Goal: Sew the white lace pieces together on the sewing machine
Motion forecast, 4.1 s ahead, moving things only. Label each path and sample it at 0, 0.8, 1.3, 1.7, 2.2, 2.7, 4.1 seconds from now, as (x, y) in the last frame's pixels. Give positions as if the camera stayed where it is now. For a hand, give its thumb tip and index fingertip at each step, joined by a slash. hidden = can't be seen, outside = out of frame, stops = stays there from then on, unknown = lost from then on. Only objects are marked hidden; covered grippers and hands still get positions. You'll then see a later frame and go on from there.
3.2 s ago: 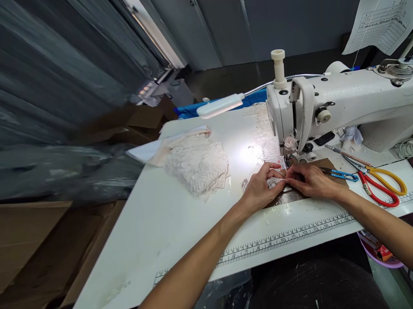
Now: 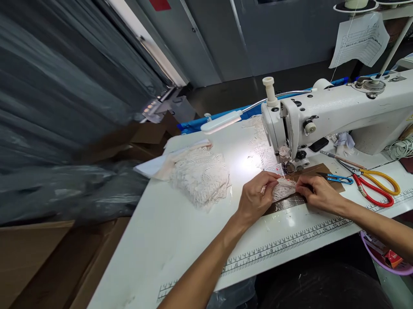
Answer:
white lace piece: (283, 189) (281, 194) (286, 194) (290, 202) (294, 210) (291, 213) (286, 227)
left hand: (277, 180)/(278, 186) (286, 192)/(284, 189) (289, 197)/(283, 167) (298, 194)/(294, 195) (298, 201)/(297, 205) (290, 204)/(288, 212) (297, 211)/(293, 214)
right hand: (296, 188)/(298, 195) (306, 167)/(310, 174) (284, 190)/(285, 189) (295, 197)/(298, 195) (294, 194)/(298, 195) (289, 194)/(298, 200) (299, 188)/(301, 185)

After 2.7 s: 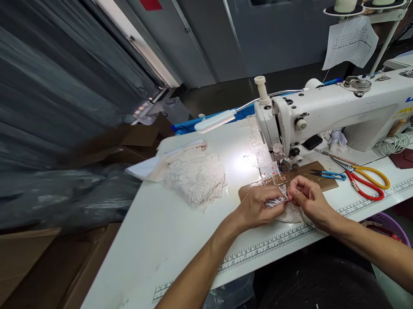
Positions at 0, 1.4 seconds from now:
white lace piece: (286, 209) (282, 222)
left hand: (285, 201)/(283, 208) (291, 207)/(288, 210)
right hand: (283, 190)/(292, 196) (293, 184)/(295, 181)

